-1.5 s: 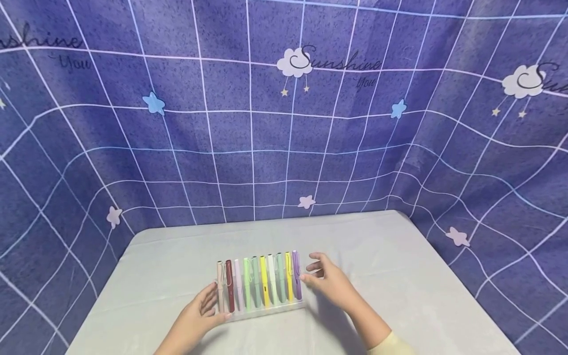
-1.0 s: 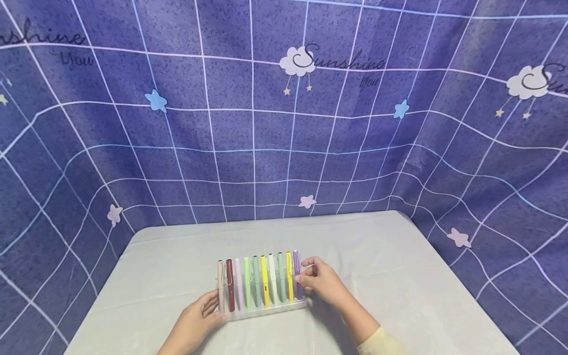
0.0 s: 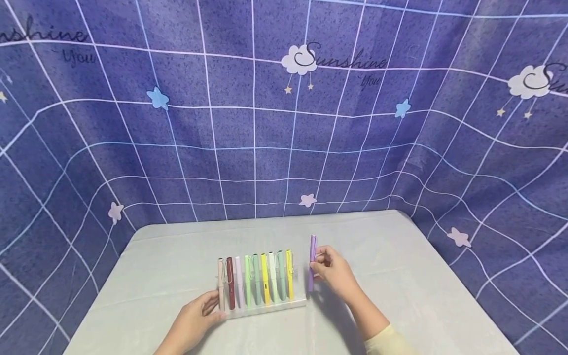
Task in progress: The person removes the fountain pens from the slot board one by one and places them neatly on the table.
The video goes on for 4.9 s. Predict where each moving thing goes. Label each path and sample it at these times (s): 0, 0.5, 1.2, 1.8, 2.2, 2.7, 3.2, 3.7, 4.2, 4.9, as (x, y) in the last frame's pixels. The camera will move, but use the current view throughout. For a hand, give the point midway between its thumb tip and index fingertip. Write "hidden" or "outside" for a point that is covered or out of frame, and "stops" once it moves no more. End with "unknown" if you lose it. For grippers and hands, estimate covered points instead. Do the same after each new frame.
purple fountain pen: (312, 262) (314, 282) (309, 291) (309, 291) (310, 292) (312, 303) stops
yellow fountain pen: (290, 275) (290, 275) (290, 275) (290, 275) (290, 275) (290, 275) (290, 275) (291, 274) (311, 263) (316, 289)
left hand: (219, 302) (217, 305) (216, 307) (216, 312) stops
right hand: (306, 260) (307, 277) (303, 286) (303, 286) (303, 287) (298, 276) (283, 280) (283, 278) (303, 265) (310, 289)

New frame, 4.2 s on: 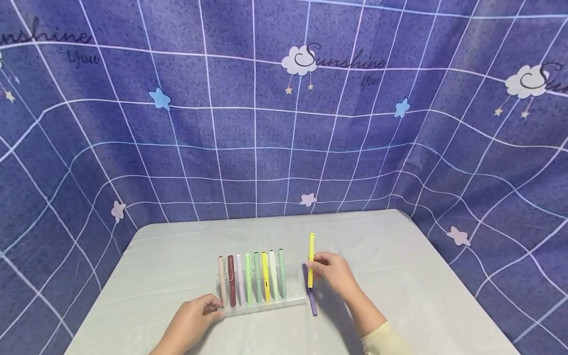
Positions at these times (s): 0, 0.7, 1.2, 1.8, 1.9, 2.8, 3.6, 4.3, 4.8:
yellow fountain pen: (311, 260) (316, 286) (315, 286) (319, 294) stops
sage green fountain pen: (282, 273) (282, 273) (282, 273) (282, 273) (282, 273) (282, 273) (297, 263) (325, 276) (323, 286)
right hand: (303, 263) (311, 288) (311, 288) (297, 273) (292, 272) (276, 280) (290, 268) (319, 281) (317, 289)

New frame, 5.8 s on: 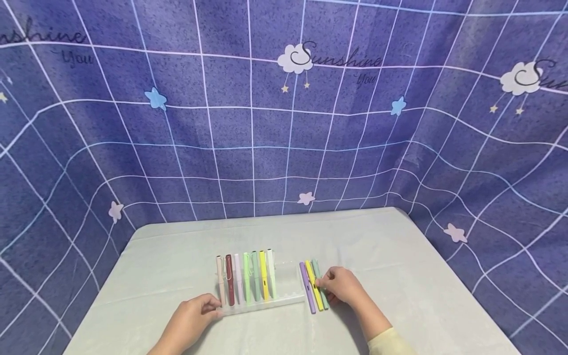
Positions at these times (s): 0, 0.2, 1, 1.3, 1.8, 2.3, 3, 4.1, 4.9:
white fountain pen: (272, 273) (272, 273) (272, 273) (272, 274) (273, 270) (284, 271) (304, 270) (325, 283) (323, 284)
right hand: (314, 283) (311, 271) (269, 278) (264, 284) (266, 279) (276, 278) (297, 275) (321, 287) (319, 286)

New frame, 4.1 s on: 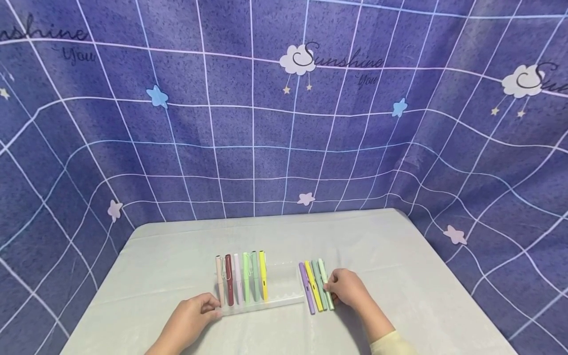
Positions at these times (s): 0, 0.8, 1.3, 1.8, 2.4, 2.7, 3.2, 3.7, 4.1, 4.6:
yellow fountain pen: (264, 275) (264, 275) (264, 275) (264, 275) (263, 275) (264, 275) (267, 273) (274, 276) (285, 275) (297, 274)
right hand: (321, 288) (318, 286) (303, 273) (267, 276) (257, 284) (258, 284) (260, 279) (268, 282) (278, 280) (290, 279)

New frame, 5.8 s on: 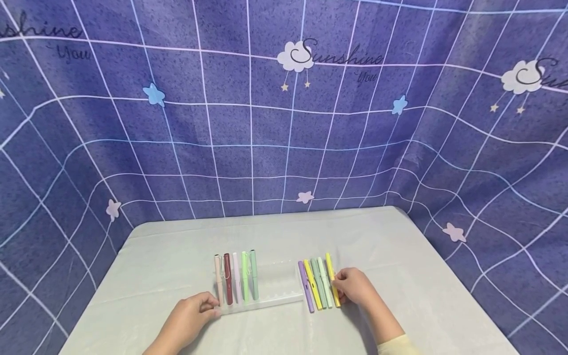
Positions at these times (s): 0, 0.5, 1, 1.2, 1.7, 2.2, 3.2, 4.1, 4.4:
sage green fountain pen: (255, 275) (255, 275) (255, 275) (255, 275) (255, 275) (255, 275) (257, 272) (269, 276) (277, 276)
right hand: (327, 284) (327, 285) (324, 274) (309, 270) (269, 276) (251, 279) (251, 282) (264, 284) (271, 283)

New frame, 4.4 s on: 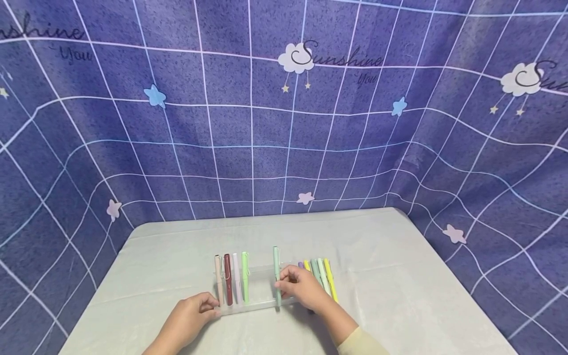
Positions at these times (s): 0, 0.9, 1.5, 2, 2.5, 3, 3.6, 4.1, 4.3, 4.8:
sage green fountain pen: (277, 277) (296, 275) (314, 272) (330, 276) (342, 280) (341, 283) (337, 278) stops
right hand: (271, 284) (290, 282) (307, 280) (321, 280) (336, 286) (335, 287) (333, 274) (286, 275) (268, 279) (243, 284)

